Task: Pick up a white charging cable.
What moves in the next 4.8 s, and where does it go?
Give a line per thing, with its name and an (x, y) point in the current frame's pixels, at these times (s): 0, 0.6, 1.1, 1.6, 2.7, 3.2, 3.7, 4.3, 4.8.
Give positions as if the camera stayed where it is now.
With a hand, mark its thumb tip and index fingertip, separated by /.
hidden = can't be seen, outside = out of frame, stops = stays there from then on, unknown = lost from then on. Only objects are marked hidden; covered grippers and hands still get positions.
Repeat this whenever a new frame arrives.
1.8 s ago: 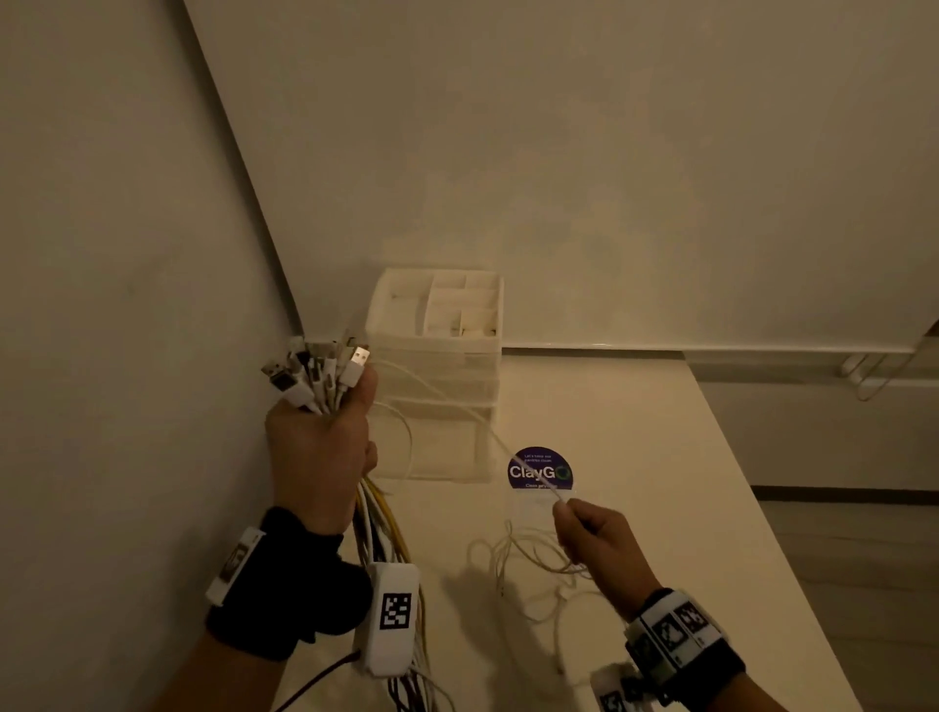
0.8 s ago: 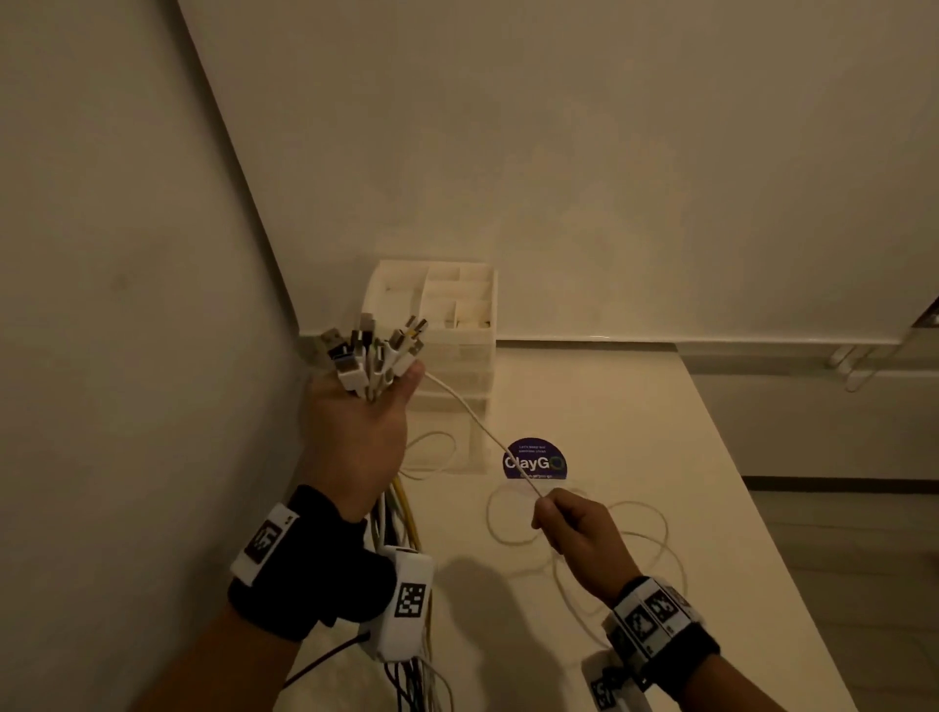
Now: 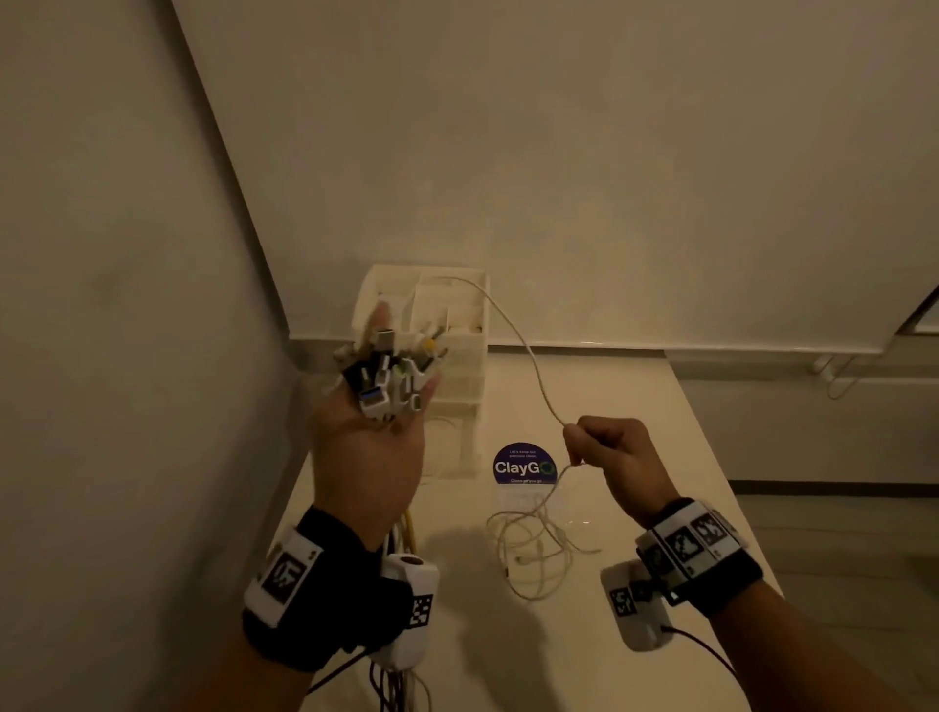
bundle of charging cables: (389, 433) (437, 437) (299, 433) (324, 451) (291, 454) (261, 537) (255, 602) (305, 597) (369, 553)
white charging cable: (546, 396) (546, 432) (497, 418) (562, 400) (534, 409) outside outside hidden hidden
left hand: (426, 374)/(413, 376) (477, 389)/(487, 376) (349, 346)/(343, 374) (378, 379)/(371, 399) (346, 381)/(342, 410) (320, 472)/(354, 463) (343, 537)/(361, 545) (365, 604)/(375, 643) (446, 623)/(463, 618)
right hand: (562, 427)/(578, 467) (535, 458)/(537, 481) (550, 484)/(535, 494) (585, 445)/(554, 474) (576, 443)/(556, 451) unknown

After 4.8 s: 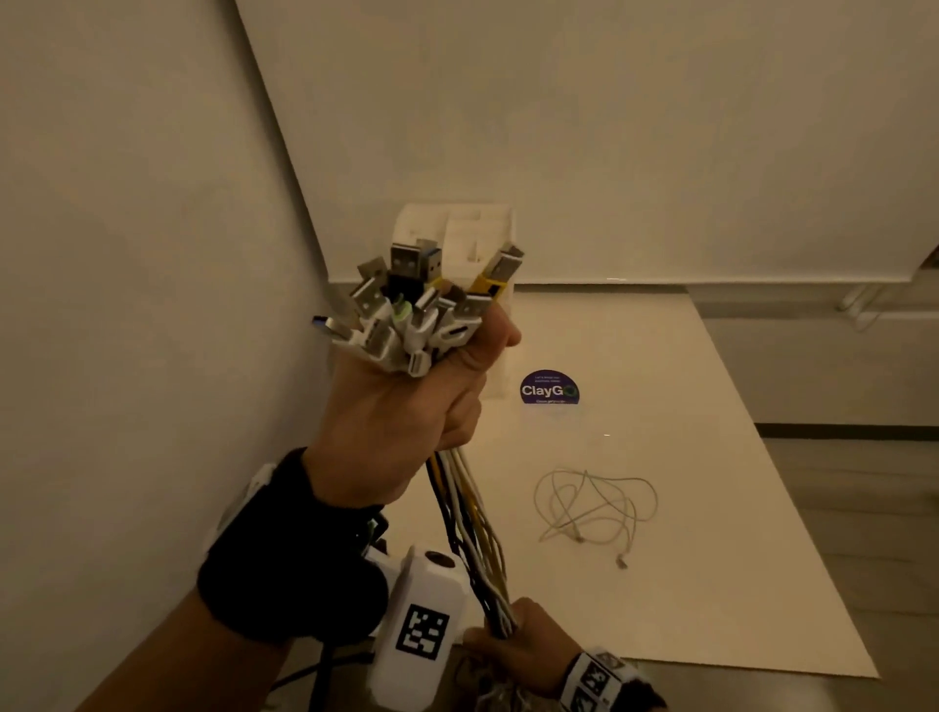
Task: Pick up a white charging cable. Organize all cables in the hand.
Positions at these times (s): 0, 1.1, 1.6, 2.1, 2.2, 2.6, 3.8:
bundle of charging cables: (425, 389) (488, 372) (512, 358) (500, 342) (476, 327) (390, 279) (378, 314)
thin white charging cable: (594, 508) (594, 508) (585, 460) (564, 456) (554, 444) (576, 393) (568, 397)
left hand: (499, 317)/(508, 345) (531, 308)/(544, 332) (550, 303)/(566, 323) (528, 290)/(536, 313) (497, 262)/(505, 292) (429, 226)/(408, 266) (419, 258)/(407, 271)
right hand: (457, 628)/(510, 645) (652, 618)/(623, 578) (581, 343)/(571, 351) (532, 349)/(550, 352) (539, 360)/(542, 362) (594, 380)/(617, 418) (596, 407)/(600, 440)

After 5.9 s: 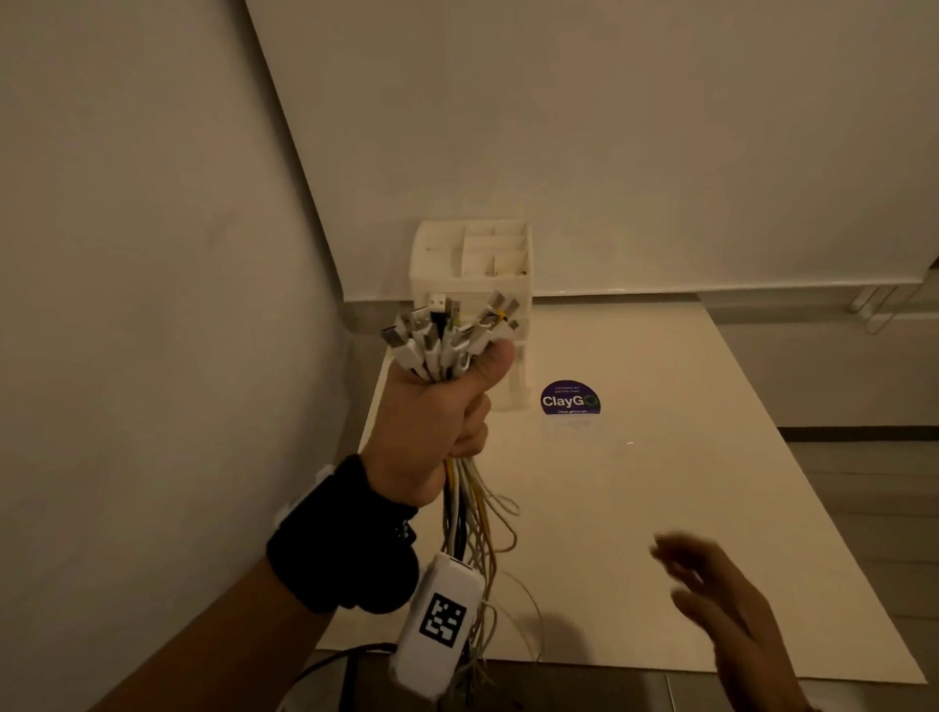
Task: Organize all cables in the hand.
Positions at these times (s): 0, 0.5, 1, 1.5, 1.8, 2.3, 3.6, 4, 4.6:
bundle of charging cables: (452, 404) (473, 364) (446, 339) (352, 384) (305, 406) (396, 576) hidden hidden (585, 310)
left hand: (511, 347)/(489, 374) (542, 283)/(515, 318) (517, 216)/(468, 260) (382, 238)/(326, 271) (321, 254)/(267, 285) (447, 426)/(420, 431) unknown
right hand: (660, 592)/(656, 537) (444, 516)/(471, 542) (469, 542)/(502, 575) (503, 583)/(557, 605) (511, 610)/(549, 634) (614, 582)/(672, 594) unknown

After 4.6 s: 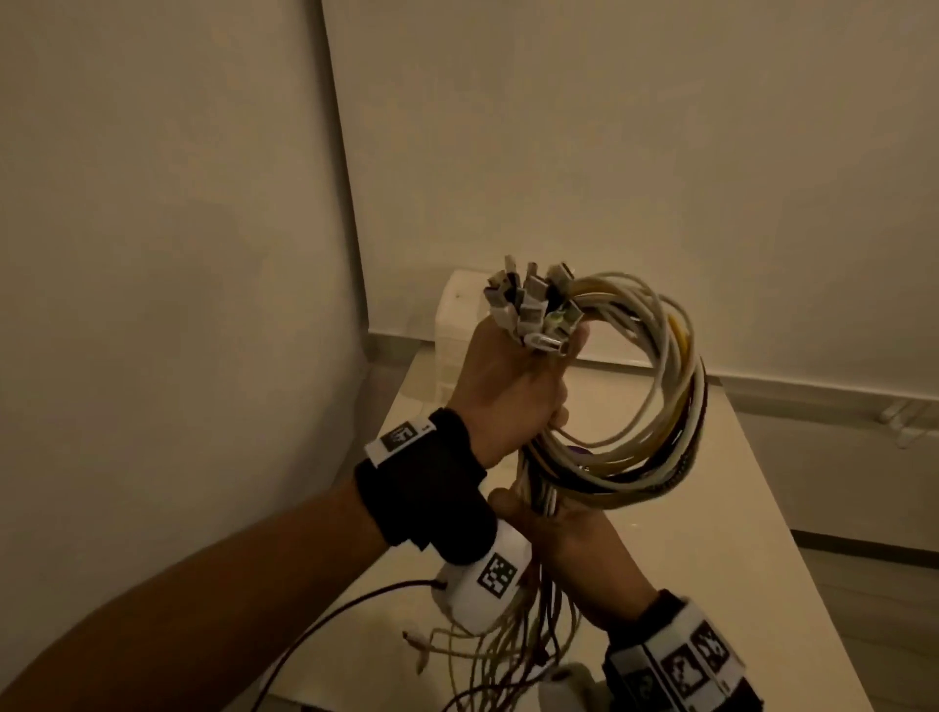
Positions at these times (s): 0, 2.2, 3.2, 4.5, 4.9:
bundle of charging cables: (602, 396) (578, 577) (549, 556) (541, 405) (541, 506)
left hand: (577, 327)/(561, 362) (599, 497)/(608, 468) (556, 509)/(565, 474) (506, 382)/(494, 360) (520, 466)/(515, 464)
right hand: (492, 495)/(502, 533) (598, 440)/(626, 478) (536, 430)/(537, 356) (556, 523)/(541, 451) (623, 453)/(555, 443)

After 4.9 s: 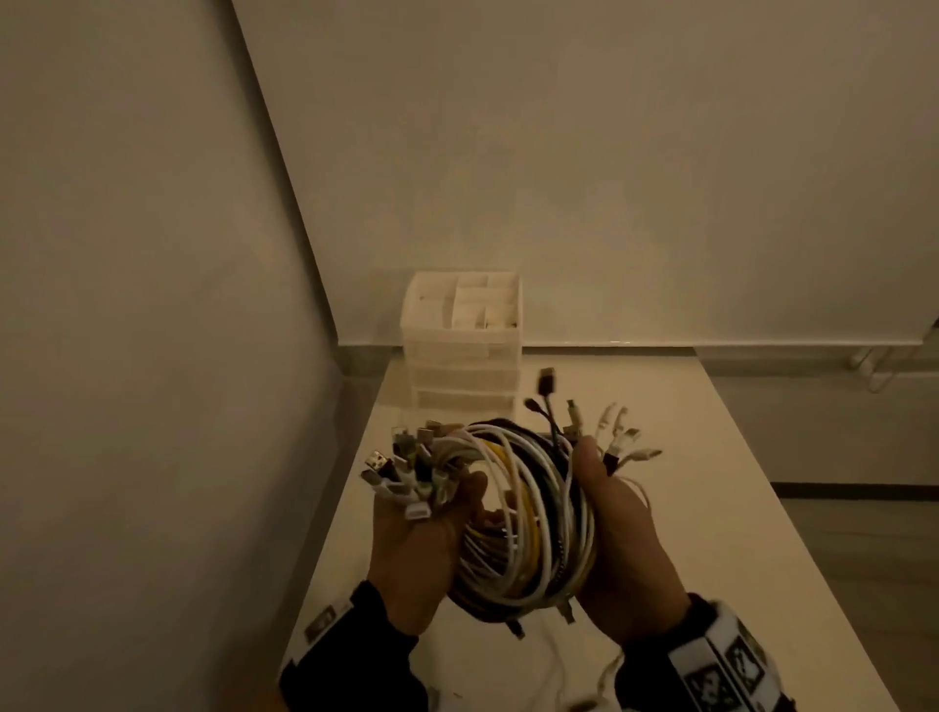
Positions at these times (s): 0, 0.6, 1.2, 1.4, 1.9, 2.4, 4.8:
bundle of charging cables: (506, 514) (476, 557) (467, 576) (465, 598) (495, 591) (462, 438) (508, 508)
left hand: (483, 474)/(479, 471) (436, 507)/(453, 495) (480, 535)/(487, 449) (487, 554)/(519, 472) (510, 550)/(512, 493) (432, 418)/(424, 389) unknown
right hand: (575, 453)/(515, 446) (492, 531)/(478, 540) (484, 578)/(467, 562) (483, 600)/(460, 578) (501, 567)/(506, 575) (613, 380)/(595, 362) (516, 470)/(502, 477)

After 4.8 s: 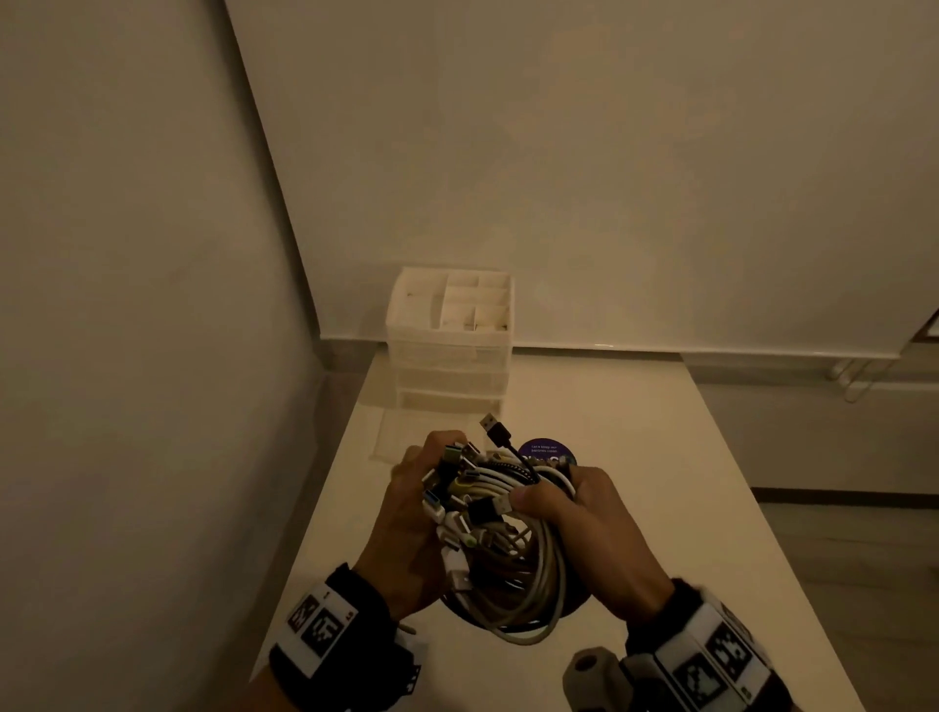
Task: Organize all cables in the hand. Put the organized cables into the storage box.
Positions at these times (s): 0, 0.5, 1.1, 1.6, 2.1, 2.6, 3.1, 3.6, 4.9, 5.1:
bundle of charging cables: (502, 536) (510, 533) (481, 506) (463, 531) (456, 528) (455, 504) (451, 421) stops
right hand: (511, 495)/(496, 500) (533, 507)/(503, 488) (601, 438)/(572, 411) (552, 487)/(490, 520) (480, 508)/(476, 513) (484, 493)/(475, 504) (471, 410)/(462, 431) (461, 415)/(461, 423) (460, 448)/(474, 397) (467, 449)/(478, 396)

